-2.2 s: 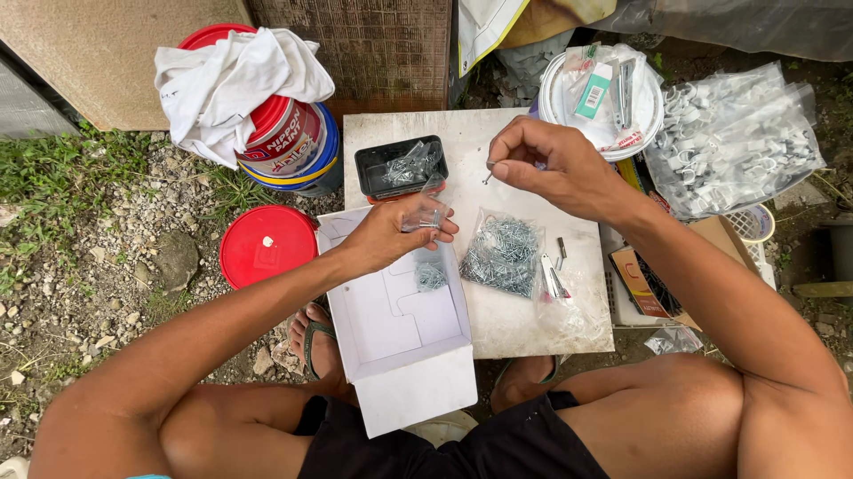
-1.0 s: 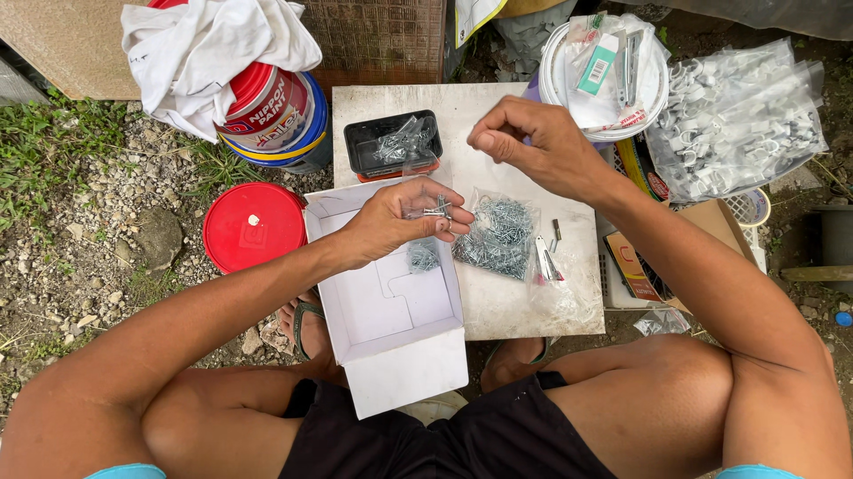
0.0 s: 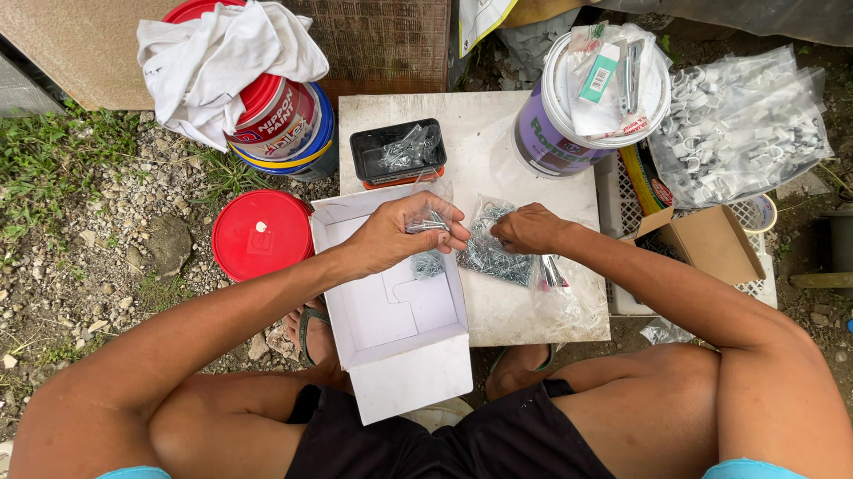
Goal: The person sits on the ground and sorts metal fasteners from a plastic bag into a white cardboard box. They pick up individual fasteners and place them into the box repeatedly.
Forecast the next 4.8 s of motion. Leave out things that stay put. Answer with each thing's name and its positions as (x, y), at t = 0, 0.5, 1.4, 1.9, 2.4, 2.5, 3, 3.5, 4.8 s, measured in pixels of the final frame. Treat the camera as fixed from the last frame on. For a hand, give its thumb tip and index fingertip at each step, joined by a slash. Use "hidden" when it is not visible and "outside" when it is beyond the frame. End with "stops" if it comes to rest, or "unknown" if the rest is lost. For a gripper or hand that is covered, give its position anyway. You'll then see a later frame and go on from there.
small clear plastic bag of nails: (426, 220) (427, 218) (419, 215) (421, 222) (439, 229) (440, 229) (447, 235) (448, 230) (443, 227)
pinch of silver nails: hidden hidden (494, 207) (478, 168) (440, 186) (438, 182) (442, 216) hidden hidden
left hand: (451, 241)/(462, 219) (450, 241)/(460, 220) (443, 235)/(451, 215) (439, 240)/(450, 224) (456, 247)/(469, 230) (457, 249)/(471, 231) (463, 257)/(477, 236) (459, 247)/(471, 229) (451, 242)/(461, 225)
right hand: (507, 247)/(508, 241) (505, 241)/(510, 240) (499, 212)/(502, 209) (488, 166)/(481, 161) (459, 200)/(456, 193) (460, 196)/(457, 188) (457, 212)/(437, 193) (476, 217)/(434, 163) (484, 235)/(427, 183)

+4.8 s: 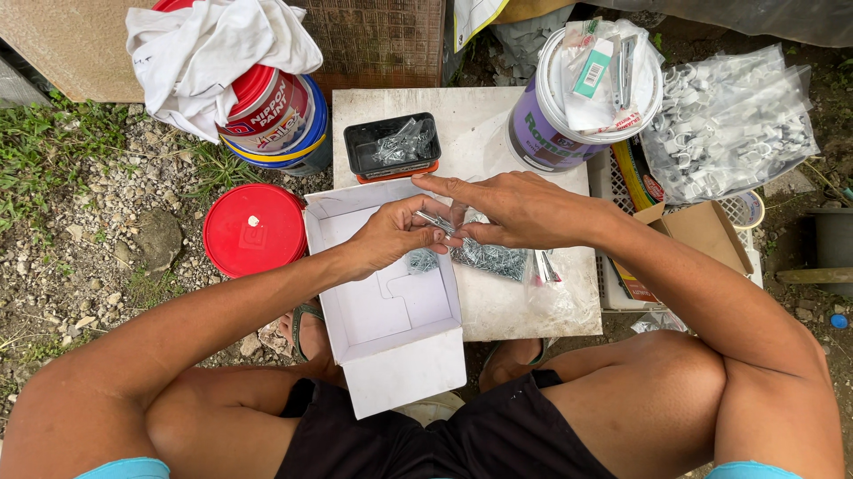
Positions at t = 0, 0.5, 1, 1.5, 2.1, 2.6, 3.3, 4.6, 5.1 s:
small clear plastic bag of nails: (436, 220) (435, 219) (428, 213) (426, 205) (424, 205) (424, 206) (424, 206) (453, 217) (443, 194)
pinch of silver nails: hidden hidden hidden hidden hidden hidden (478, 176) (459, 189) hidden
left hand: (445, 236)/(454, 218) (447, 236)/(456, 220) (439, 232)/(446, 214) (435, 226)/(444, 205) (434, 225)/(443, 203) (433, 226)/(443, 203) (433, 226)/(443, 203) (463, 234)/(474, 210) (455, 211)/(465, 184)
right hand: (477, 228)/(421, 175) (476, 228)/(413, 181) (479, 181)/(449, 124) (506, 242)/(493, 231) (505, 243)/(504, 236) (495, 233)/(499, 232) (489, 181)/(493, 174) (455, 179)/(460, 181) (509, 109)/(493, 115)

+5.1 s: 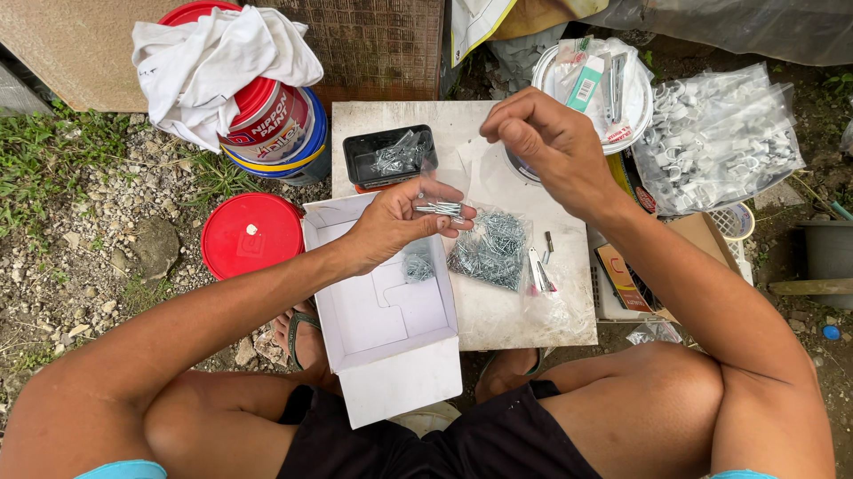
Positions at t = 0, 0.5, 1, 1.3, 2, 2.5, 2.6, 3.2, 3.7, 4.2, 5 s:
small clear plastic bag of nails: (440, 205) (438, 206) (434, 207) (433, 208) (432, 212) (431, 213) (431, 212) (422, 204) (419, 203) (423, 208) (431, 214)
left hand: (452, 222)/(462, 195) (447, 222)/(460, 194) (445, 224)/(456, 196) (443, 226)/(454, 198) (441, 228)/(452, 201) (441, 230)/(451, 203) (441, 227)/(452, 201) (432, 219)/(443, 191) (428, 217)/(439, 191) (428, 224)/(440, 199) (440, 231)/(452, 204)
right hand: (504, 123)/(489, 129) (495, 250)/(481, 244) (495, 254)/(484, 243) (494, 255)/(488, 247) (493, 256)/(488, 248) (489, 259)/(486, 251) (489, 260)/(487, 253) (491, 235)/(492, 232) (490, 231)/(495, 230) (502, 144)/(500, 137) (491, 177)/(491, 175)

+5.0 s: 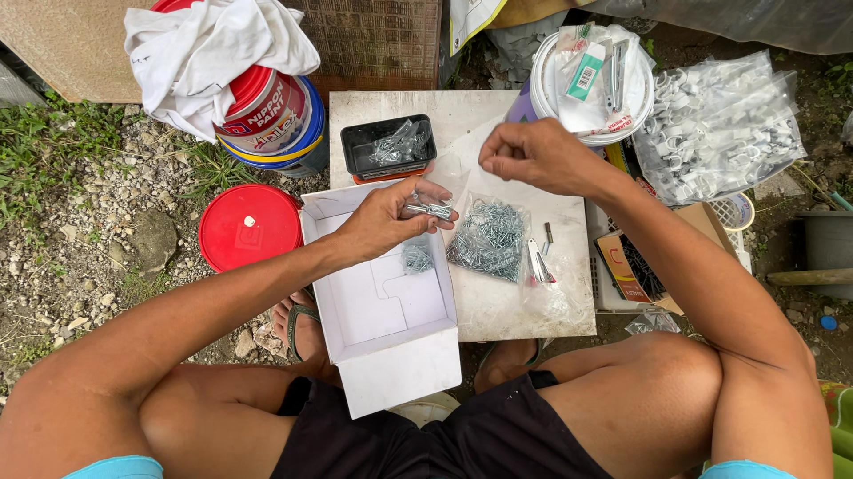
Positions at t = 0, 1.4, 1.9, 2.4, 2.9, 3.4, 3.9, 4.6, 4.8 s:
small clear plastic bag of nails: (428, 205) (423, 195) (421, 195) (418, 199) (440, 217) (443, 215) (434, 207) stops
pinch of silver nails: hidden hidden hidden (479, 184) (455, 182) hidden hidden hidden hidden
right hand: (489, 167)/(488, 165) (489, 241)/(491, 239) (493, 231)/(492, 228) (480, 180)/(480, 172) (454, 171)/(452, 166) (453, 183)/(454, 177) (476, 198)/(474, 194) (498, 245)/(496, 241) (498, 246)/(492, 237)

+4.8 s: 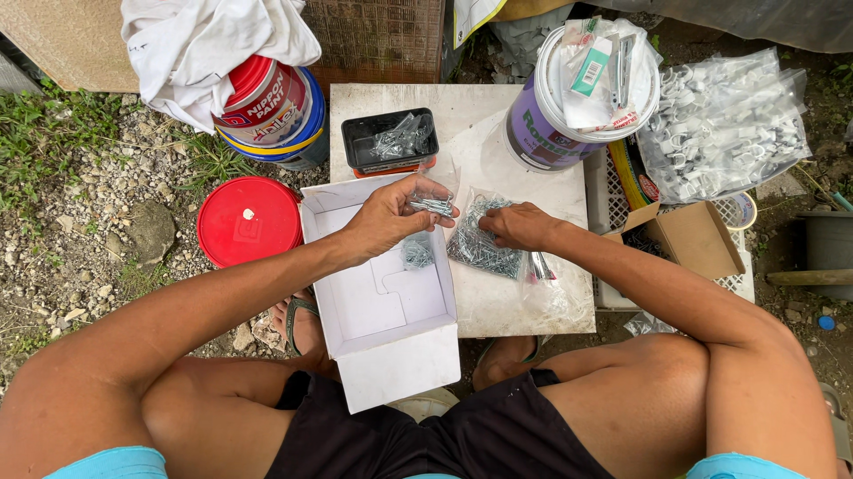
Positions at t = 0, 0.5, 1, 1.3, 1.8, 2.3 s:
right hand: (499, 242)/(493, 233) (497, 243)/(495, 238) (497, 240)/(496, 238) (496, 238)/(496, 236) (493, 227)/(498, 224) (496, 162)/(496, 159)

